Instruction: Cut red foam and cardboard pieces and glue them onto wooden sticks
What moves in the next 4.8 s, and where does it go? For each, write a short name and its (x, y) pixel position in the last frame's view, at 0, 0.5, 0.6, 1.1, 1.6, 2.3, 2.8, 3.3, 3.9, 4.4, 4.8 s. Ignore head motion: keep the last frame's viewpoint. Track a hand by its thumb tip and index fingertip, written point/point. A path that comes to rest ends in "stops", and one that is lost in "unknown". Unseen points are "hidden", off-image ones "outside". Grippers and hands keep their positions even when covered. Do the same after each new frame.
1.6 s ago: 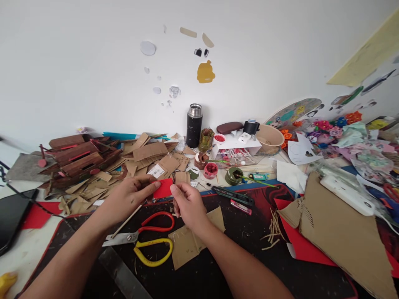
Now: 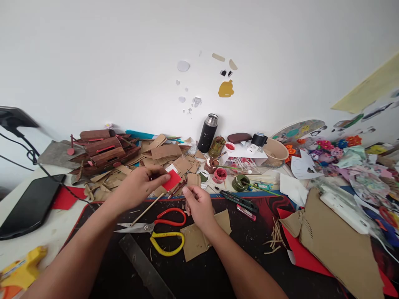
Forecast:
small red corrugated foam piece: (171, 179) (166, 170) (165, 170) (154, 172) (146, 183) (149, 183) (148, 181) (149, 181) (171, 175) (181, 164) (187, 169)
scissors with red and yellow handles: (153, 228) (153, 228) (153, 228) (153, 228) (153, 228) (153, 231) (148, 241) (164, 217) (176, 193) (180, 185) (187, 187)
left hand: (173, 176)/(167, 184) (165, 168)/(162, 173) (165, 168)/(161, 172) (155, 175)/(150, 171) (148, 185)/(138, 186) (150, 185)/(140, 188) (150, 183)/(140, 186) (152, 183)/(143, 187) (172, 173)/(170, 172) (182, 161)/(177, 165) (187, 166)/(182, 168)
right hand: (183, 186)/(184, 197) (189, 206)/(191, 216) (181, 216)/(185, 224) (147, 258)/(152, 251) (161, 245)/(166, 223) (164, 243)/(165, 224) (157, 258)/(160, 242) (167, 230)/(170, 227) (178, 200)/(181, 198) (171, 193)/(176, 184) (178, 195)/(172, 185)

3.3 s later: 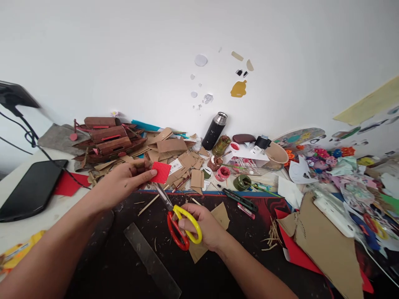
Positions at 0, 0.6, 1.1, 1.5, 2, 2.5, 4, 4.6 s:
small red corrugated foam piece: (160, 173) (182, 169) (194, 159) (197, 165) (180, 145) (186, 153) (187, 155) (185, 157)
scissors with red and yellow handles: (172, 209) (184, 187) (187, 180) (193, 183) (190, 187) stops
left hand: (165, 176)/(153, 179) (185, 167)/(180, 166) (196, 156)/(188, 160) (199, 162)/(191, 163) (185, 148)/(174, 155) (189, 155)/(178, 159) (191, 157)/(181, 160) (186, 154)/(175, 161)
right hand: (176, 222)/(176, 219) (188, 194)/(187, 193) (180, 187)/(183, 179) (188, 189)/(179, 179) (188, 193)/(176, 186) (182, 196)/(175, 185) (180, 192)/(178, 189) (179, 193)/(175, 188)

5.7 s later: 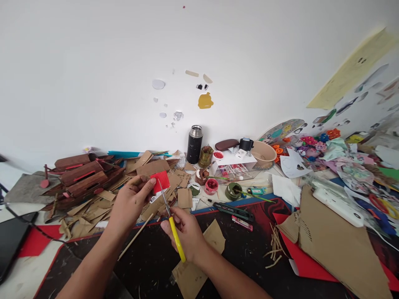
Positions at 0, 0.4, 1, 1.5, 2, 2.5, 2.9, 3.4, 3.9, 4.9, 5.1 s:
small red corrugated foam piece: (160, 181) (160, 181) (160, 181) (160, 182) (160, 182) (160, 183) (160, 183) (163, 184) (163, 186) (164, 189) (168, 192)
left hand: (160, 180)/(151, 188) (159, 179)/(151, 188) (160, 179)/(151, 188) (159, 180)/(150, 188) (162, 181)/(152, 189) (160, 182)/(151, 188) (161, 183)/(151, 190) (164, 183)/(154, 192) (166, 185)/(154, 192) (166, 187)/(154, 195) (171, 190)/(159, 198)
right hand: (156, 225)/(157, 217) (156, 226)/(157, 218) (155, 225)/(157, 217) (154, 226)/(158, 219) (157, 223)/(159, 218) (156, 226)/(159, 216) (155, 229)/(159, 218) (156, 224)/(161, 221) (152, 236)/(158, 225) unknown

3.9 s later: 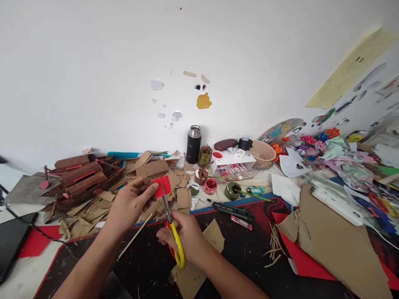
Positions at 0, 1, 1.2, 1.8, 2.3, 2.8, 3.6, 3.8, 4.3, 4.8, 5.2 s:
small red corrugated foam piece: (162, 186) (162, 189) (167, 191) (171, 196) (171, 197) (172, 197) (167, 199) (167, 201) (165, 203) (169, 206) (168, 198)
scissors with red and yellow handles: (170, 221) (173, 217) (174, 216) (176, 215) (176, 216) (176, 216) (175, 218) (174, 218) (193, 202) (189, 205) (189, 205)
left hand: (164, 185)/(152, 192) (165, 187)/(153, 195) (170, 190)/(158, 198) (177, 194)/(164, 202) (178, 195)/(165, 203) (177, 195)/(166, 201) (174, 195)/(164, 201) (173, 196)/(163, 204) (170, 196)/(165, 201) (170, 200)/(170, 203) (170, 193)/(168, 198)

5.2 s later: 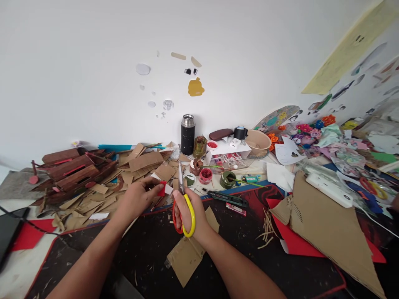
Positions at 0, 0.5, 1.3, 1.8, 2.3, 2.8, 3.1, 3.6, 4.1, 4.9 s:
small red corrugated foam piece: (163, 189) (165, 193) (168, 189) (169, 189) (169, 189) (169, 189) (169, 190) (169, 190) (168, 195) (167, 197)
left hand: (164, 183)/(162, 189) (172, 188)/(166, 190) (172, 183)/(170, 182) (176, 188)/(171, 192) (177, 189)/(170, 194) (177, 193)/(171, 193) (179, 194)/(171, 196) (180, 195)/(172, 196) (171, 191)/(168, 196) (174, 197)/(165, 201)

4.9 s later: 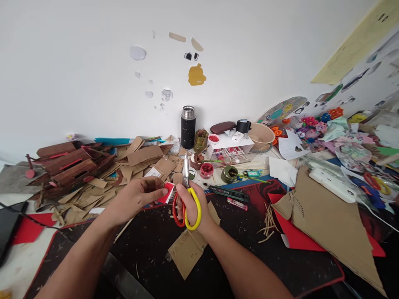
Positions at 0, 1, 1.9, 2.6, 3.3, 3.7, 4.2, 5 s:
left hand: (174, 193)/(165, 197) (181, 198)/(168, 199) (181, 193)/(169, 197) (177, 194)/(167, 198) (179, 198)/(171, 201) (179, 198)/(169, 203) (176, 197)/(170, 201) (174, 197)/(168, 202)

